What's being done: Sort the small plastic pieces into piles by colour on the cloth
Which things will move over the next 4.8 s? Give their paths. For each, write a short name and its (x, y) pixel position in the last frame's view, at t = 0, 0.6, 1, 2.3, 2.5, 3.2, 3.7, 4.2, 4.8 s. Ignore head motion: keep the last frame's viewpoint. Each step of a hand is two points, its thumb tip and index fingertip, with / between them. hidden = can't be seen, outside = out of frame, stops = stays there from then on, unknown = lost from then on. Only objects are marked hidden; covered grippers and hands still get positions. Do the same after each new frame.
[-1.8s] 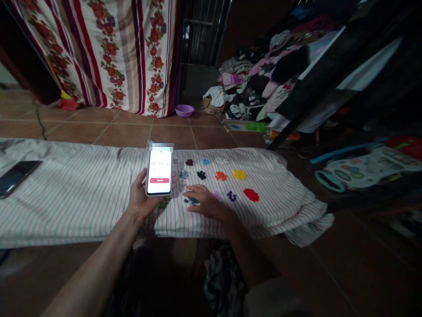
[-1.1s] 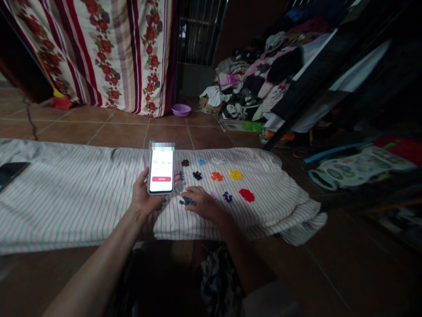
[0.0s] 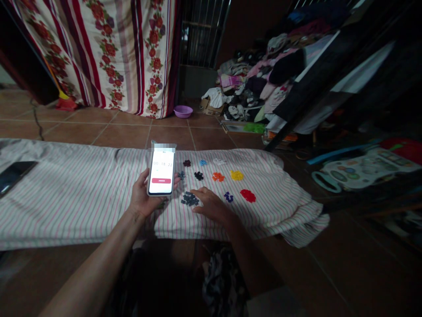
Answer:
right hand: (196, 210)/(190, 194) (197, 204)/(189, 198) (193, 204)/(187, 194) (184, 206)/(180, 200) (184, 203)/(181, 199) (193, 206)/(184, 194) (186, 207)/(182, 193) (184, 204)/(179, 199) (183, 210)/(178, 197)

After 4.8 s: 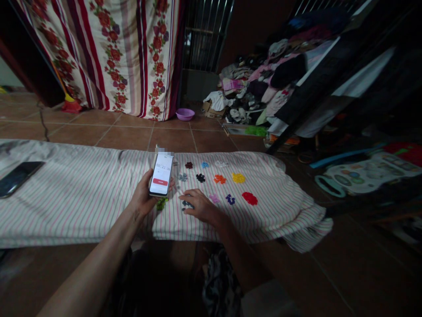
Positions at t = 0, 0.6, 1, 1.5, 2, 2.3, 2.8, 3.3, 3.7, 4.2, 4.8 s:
smartphone in a clear case: (162, 173) (140, 173) (133, 177) stops
left hand: (154, 171)/(165, 170) (137, 171)/(141, 172) (129, 176)/(134, 177) stops
right hand: (184, 211)/(180, 198) (183, 213)/(180, 205) (186, 209)/(181, 203) (185, 206)/(182, 203) (194, 210)/(192, 195) (195, 208)/(191, 196) (193, 214)/(189, 194) (190, 201)/(190, 193) (195, 210)/(192, 197) (195, 206)/(191, 193) (183, 205)/(182, 201)

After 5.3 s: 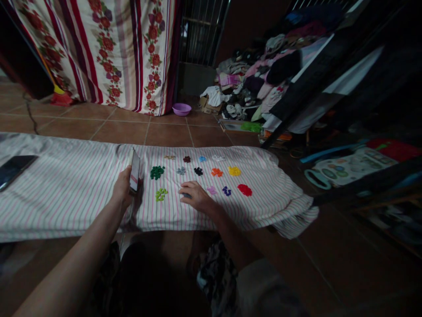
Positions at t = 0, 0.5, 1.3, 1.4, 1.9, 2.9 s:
right hand: (181, 199)/(179, 194) (187, 202)/(185, 188) (186, 200)/(189, 190) (182, 199)/(184, 188) (180, 192)/(179, 188) (178, 190)/(178, 190)

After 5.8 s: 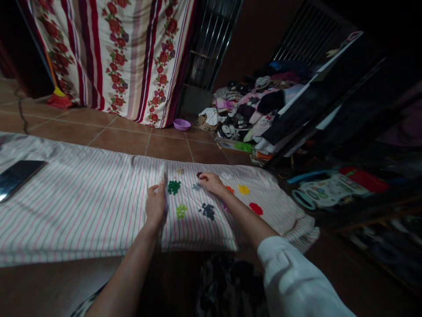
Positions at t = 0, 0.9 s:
right hand: (200, 182)/(199, 179) (191, 180)/(186, 178)

